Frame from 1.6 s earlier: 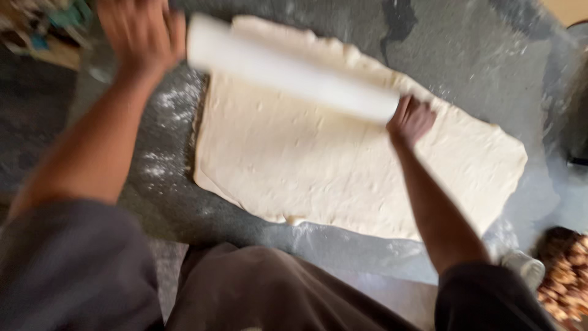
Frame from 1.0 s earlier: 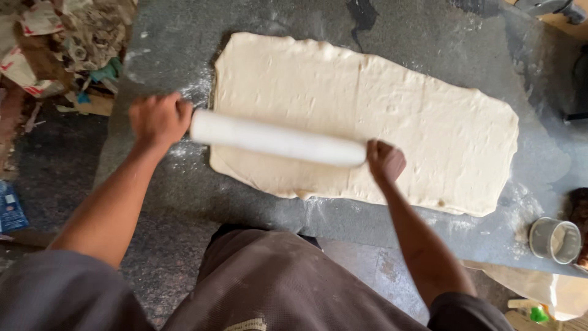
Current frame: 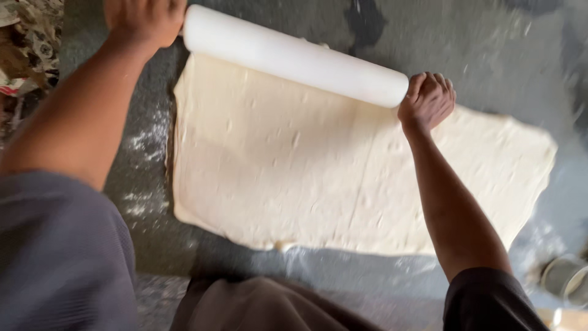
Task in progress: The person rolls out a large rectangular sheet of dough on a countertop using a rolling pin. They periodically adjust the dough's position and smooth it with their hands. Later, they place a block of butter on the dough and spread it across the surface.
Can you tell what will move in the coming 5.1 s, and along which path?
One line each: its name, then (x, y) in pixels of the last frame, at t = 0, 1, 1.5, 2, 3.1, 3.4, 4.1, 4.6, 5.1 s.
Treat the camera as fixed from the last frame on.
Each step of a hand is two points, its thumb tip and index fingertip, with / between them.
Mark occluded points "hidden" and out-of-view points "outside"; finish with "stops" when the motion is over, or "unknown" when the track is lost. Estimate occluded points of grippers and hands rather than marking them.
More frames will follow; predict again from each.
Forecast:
white rolling pin: (296, 57) (322, 271) (355, 132) (353, 171) (329, 254) (329, 252) (336, 254) (387, 263) (448, 134)
left hand: (171, 23)/(164, 15) (206, 213)/(199, 239) (230, 37)/(230, 73) (230, 93)/(221, 121) (197, 201)/(199, 218) (194, 203)/(200, 220) (219, 210)/(205, 223) (270, 207)/(262, 212) (334, 51)/(326, 65)
right hand: (426, 82)/(419, 99) (424, 261)/(418, 271) (461, 146)/(467, 149) (465, 181)/(464, 180) (432, 251)/(422, 256) (429, 250)/(420, 254) (427, 252)/(420, 258) (479, 254)/(468, 260) (530, 161)/(525, 169)

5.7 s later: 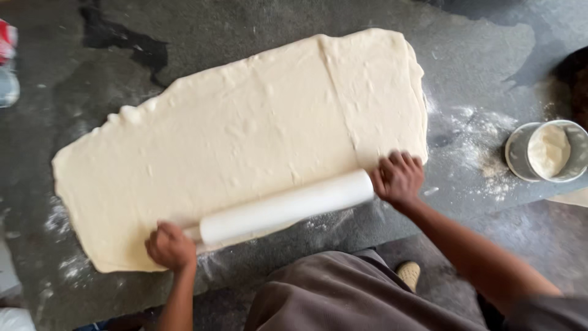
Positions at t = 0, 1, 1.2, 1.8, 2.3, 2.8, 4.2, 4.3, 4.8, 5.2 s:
white rolling pin: (287, 208) (372, 125) (356, 91) (346, 174) (343, 177) (392, 187) (439, 121) (438, 109) stops
left hand: (163, 224)/(174, 232) (266, 112)/(267, 134) (258, 78)/(257, 98) (243, 178)/(244, 193) (252, 137)/(242, 154) (385, 171)/(373, 147) (303, 220)/(295, 192) (282, 225)/(271, 197) (212, 237)/(193, 218) (210, 233)/(191, 213)
right hand: (376, 168)/(382, 169) (475, 71)/(474, 86) unknown

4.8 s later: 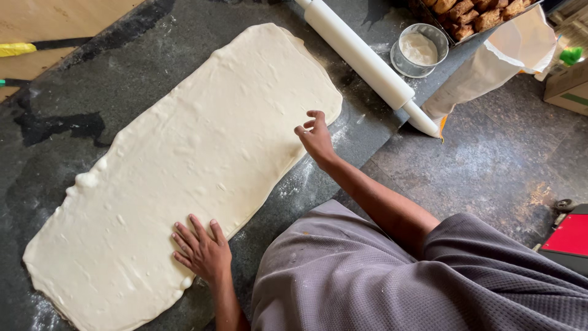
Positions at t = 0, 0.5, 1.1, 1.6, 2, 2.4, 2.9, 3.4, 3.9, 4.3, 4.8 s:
rectangular dough sheet: (184, 177) (184, 177) (184, 177) (184, 177) (184, 177) (184, 177) (184, 177) (184, 177) (198, 190) (198, 181) (208, 171)
left hand: (213, 223)/(188, 215) (209, 221)/(184, 213) (208, 223)/(186, 213) (210, 226)/(187, 217) (215, 226)/(192, 217) (218, 225)/(195, 218) (222, 223)/(197, 216) (251, 240)/(235, 222) (193, 226)/(192, 216) (168, 155)/(147, 142) (169, 134)/(149, 136)
right hand: (298, 129)/(310, 113) (308, 149)/(320, 137) (282, 174)/(298, 163) (284, 165)/(293, 162) (290, 162)/(290, 165) (296, 158)/(296, 159) (302, 154)/(298, 156) (302, 156)/(300, 156) (290, 166)/(293, 169) (273, 173)/(278, 175) (264, 181)/(267, 180)

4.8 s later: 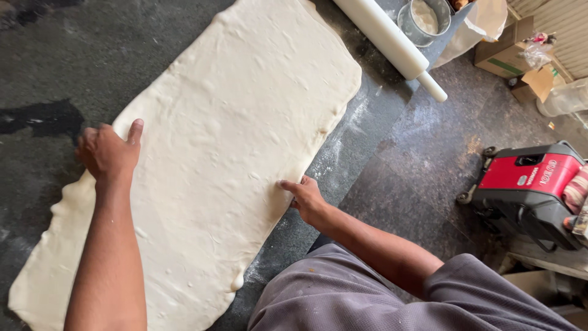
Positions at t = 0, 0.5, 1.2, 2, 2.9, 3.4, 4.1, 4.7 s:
rectangular dough sheet: (193, 170) (188, 173) (208, 162) (228, 170) (224, 169) (219, 187) (200, 182) (225, 146)
left hand: (144, 128)/(111, 132) (107, 144)/(93, 156) (103, 184)/(70, 176) (70, 225)/(47, 231) (52, 275)/(40, 282) (24, 308)/outside (195, 256)/(151, 252) (246, 210)/(203, 210)
right hand: (281, 181)/(282, 178) (274, 183)/(273, 183) (254, 214)/(256, 213) (261, 237)/(268, 229) outside outside (295, 163)/(286, 157) (376, 65)/(378, 68)

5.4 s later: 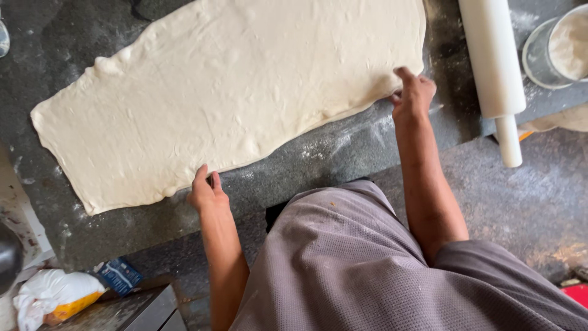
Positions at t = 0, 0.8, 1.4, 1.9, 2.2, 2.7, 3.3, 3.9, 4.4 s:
rectangular dough sheet: (239, 92) (218, 73) (205, 87) (201, 100) (221, 104) (234, 105) (211, 102) (212, 102) (223, 99)
left hand: (204, 166)/(201, 170) (216, 158)/(191, 164) (234, 140)/(236, 138) (224, 150)/(221, 144) (209, 167)/(221, 163) (90, 193)/(109, 181) (85, 197)/(91, 190) (92, 200)/(88, 202) (191, 145)/(161, 128)
right hand: (398, 68)/(407, 72) (401, 86)/(414, 58) (378, 85)/(380, 80) (408, 83)/(414, 66) (394, 109)/(393, 108) (357, 143)/(354, 139) (249, 157)/(256, 147) (345, 111)/(341, 113) (396, 84)/(409, 79)

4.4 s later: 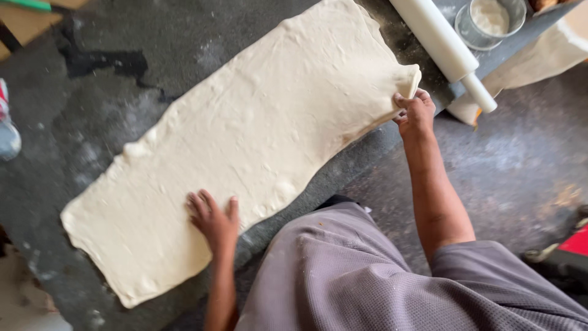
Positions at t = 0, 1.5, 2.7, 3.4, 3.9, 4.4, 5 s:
white rolling pin: (429, 26) (306, 103) (342, 62) (282, 127) (339, 53) (291, 94) (250, 202)
left hand: (230, 199)/(198, 191) (158, 91)/(166, 88) outside (203, 24)/(200, 33) unknown
right hand: (395, 95)/(404, 89) (401, 193)/(389, 182) (406, 103)/(406, 119) (353, 156)/(352, 171) (396, 95)/(401, 111) (358, 132)/(360, 146) (319, 168)/(333, 178)

